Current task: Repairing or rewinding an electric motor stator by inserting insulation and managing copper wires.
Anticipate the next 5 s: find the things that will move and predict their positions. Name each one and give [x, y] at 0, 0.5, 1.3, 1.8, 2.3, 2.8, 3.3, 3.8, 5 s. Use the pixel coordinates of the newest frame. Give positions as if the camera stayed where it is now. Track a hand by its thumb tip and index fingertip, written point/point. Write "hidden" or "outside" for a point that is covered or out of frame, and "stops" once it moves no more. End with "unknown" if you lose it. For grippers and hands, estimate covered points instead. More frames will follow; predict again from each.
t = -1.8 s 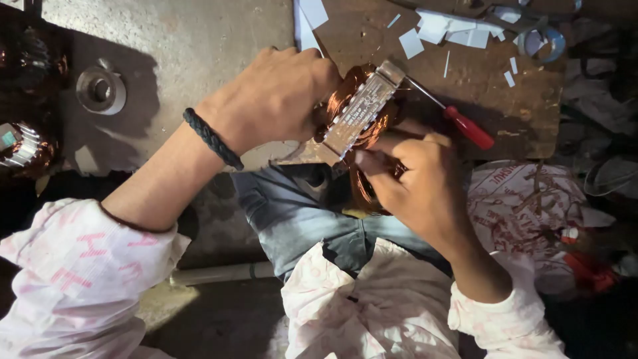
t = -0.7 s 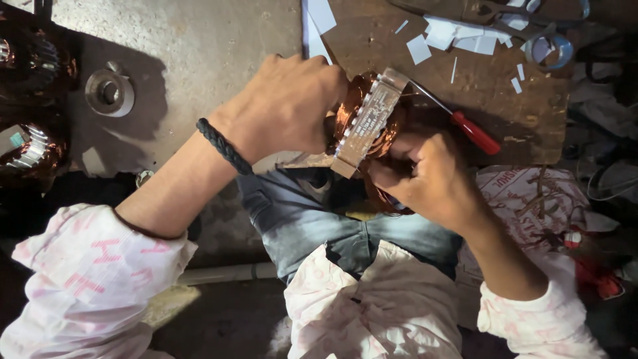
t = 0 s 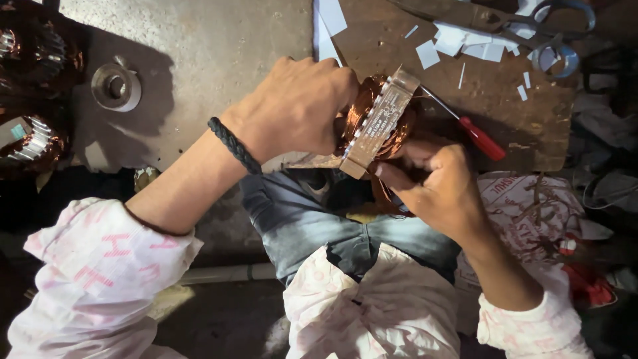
motor stator with copper windings: [379, 123] [376, 125] [377, 125] [379, 124] [372, 117] [330, 133] [338, 141] [338, 144] [348, 144]
red-handled screwdriver: [466, 123] [466, 123] [466, 123] [466, 123] [466, 123] [466, 123] [453, 79] [454, 54] [454, 54]
left hand: [335, 136]/[338, 104] [325, 134]/[335, 106] [330, 137]/[336, 108] [328, 134]/[338, 107] [319, 130]/[349, 120] [320, 122]/[311, 96] [329, 136]/[323, 111] [328, 138]/[320, 116] [335, 147]/[334, 120]
right hand: [379, 172]/[383, 162] [399, 155]/[405, 143] [403, 143]/[414, 133] [405, 154]/[397, 144] [383, 154]/[371, 147] [324, 187]/[328, 161] [457, 108]/[462, 81] [417, 99]/[435, 124] [389, 124]/[387, 121]

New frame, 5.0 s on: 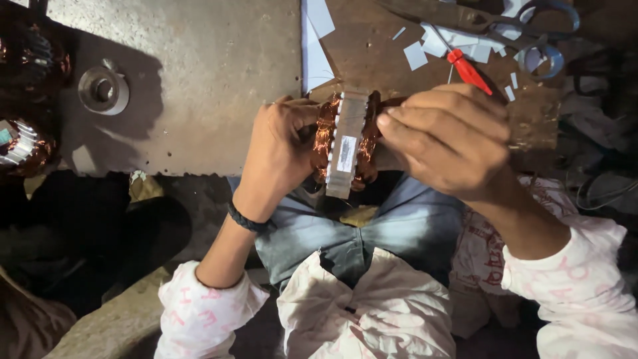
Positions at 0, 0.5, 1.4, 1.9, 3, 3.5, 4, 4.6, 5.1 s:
left hand: [333, 147]/[333, 120] [338, 143]/[315, 127] [320, 142]/[328, 123] [326, 143]/[336, 120] [318, 146]/[317, 135] [333, 134]/[325, 117] [331, 136]/[323, 123] [328, 136]/[334, 98] [307, 209]/[308, 146]
right hand: [388, 124]/[386, 121] [421, 93]/[406, 113] [389, 166]/[382, 155] [386, 135]/[391, 118] [394, 175]/[403, 134] [429, 112]/[422, 91] [408, 154]/[409, 118] [382, 168]/[377, 151] [487, 104]/[505, 75]

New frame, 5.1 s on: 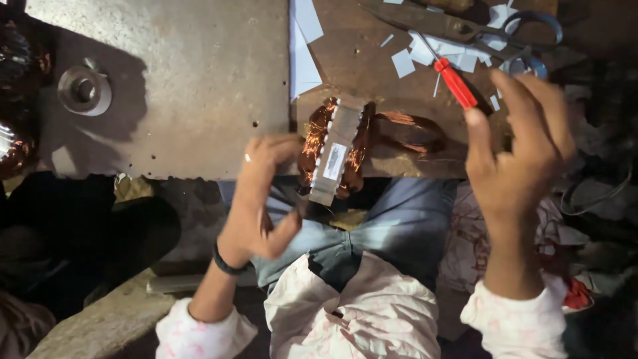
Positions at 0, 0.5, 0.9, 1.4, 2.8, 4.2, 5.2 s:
motor stator with copper windings: [337, 150] [323, 137] [329, 137] [335, 137] [338, 138] [346, 140] [344, 136]
red-handled screwdriver: [442, 65] [523, 138] [407, 209] [392, 188] [456, 88] [446, 76] [446, 76]
left hand: [297, 211]/[298, 148] [303, 193]/[252, 95] [314, 196]/[300, 96] [313, 199]/[305, 106] [332, 197]/[304, 114] [331, 199]/[311, 116] [346, 192]/[304, 118]
right hand: [478, 109]/[495, 81] [536, 152]/[530, 128] [415, 224]/[411, 202] [383, 195]/[380, 174] [387, 156]/[410, 77] [448, 122]/[427, 107] [442, 149]/[424, 107]

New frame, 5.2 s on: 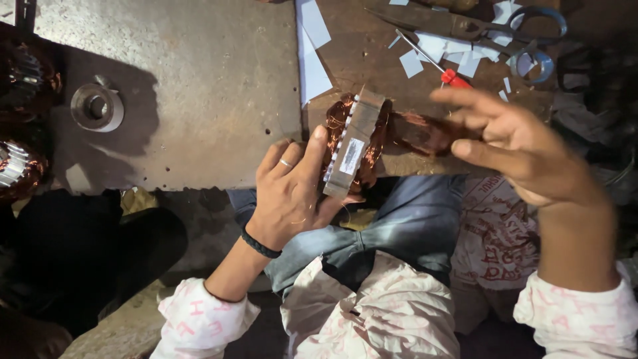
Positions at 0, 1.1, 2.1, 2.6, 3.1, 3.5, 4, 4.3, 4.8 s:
left hand: [359, 196]/[316, 125] [365, 191]/[313, 128] [366, 192]/[314, 125] [330, 127]/[338, 106] [337, 133]/[343, 114] [331, 131]/[342, 115] [339, 131]/[345, 108] [349, 128]/[340, 104] [350, 136]/[340, 105]
right hand: [454, 150]/[431, 109] [447, 130]/[447, 110] [444, 103]/[430, 121] [396, 150]/[392, 141] [396, 157]/[396, 147] [392, 166]/[394, 148] [464, 124]/[461, 93] [462, 136]/[467, 106] [471, 129]/[449, 100]

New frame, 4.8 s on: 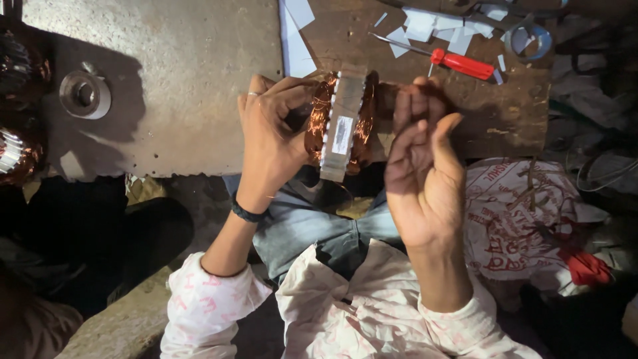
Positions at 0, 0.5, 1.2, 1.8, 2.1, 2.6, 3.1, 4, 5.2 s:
motor stator with copper windings: [343, 123] [342, 121] [344, 124] [345, 129] [345, 129] [347, 133] [345, 133] [344, 136] [345, 131]
left hand: [334, 127]/[323, 95] [331, 123]/[328, 101] [326, 120]/[328, 106] [333, 128]/[330, 105] [330, 126]/[325, 107] [327, 151]/[322, 146] [325, 144]/[334, 140] [305, 139]/[316, 120] [330, 142]/[347, 119]
right hand: [457, 117]/[433, 86] [449, 94]/[437, 76] [449, 109]/[435, 86] [394, 150]/[393, 147] [386, 164]/[367, 151] [380, 165]/[367, 144] [387, 149]/[390, 132] [378, 140]/[374, 134] [381, 144]/[383, 137]

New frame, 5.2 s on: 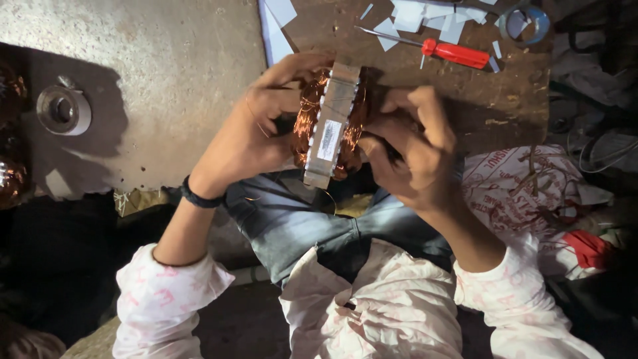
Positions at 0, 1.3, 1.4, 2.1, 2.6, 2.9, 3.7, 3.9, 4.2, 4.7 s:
motor stator with copper windings: [331, 125] [331, 123] [330, 124] [331, 121] [329, 126] [326, 130] [315, 143] [312, 146] [319, 149] [325, 137]
left hand: [316, 137]/[332, 112] [338, 164]/[337, 120] [339, 165]/[340, 114] [341, 154]/[341, 109] [335, 149]/[341, 106] [309, 140]/[310, 115] [289, 126]/[282, 124] [269, 140]/[266, 138] [272, 149]/[263, 150] [316, 127]/[315, 115]
right hand: [370, 135]/[371, 128] [375, 134]/[366, 125] [378, 132]/[365, 121] [381, 125]/[373, 117] [368, 143]/[370, 135] [364, 142]/[371, 137] [368, 154]/[371, 149] [365, 155]/[370, 155] [362, 163]/[364, 158] [359, 153]/[373, 147]

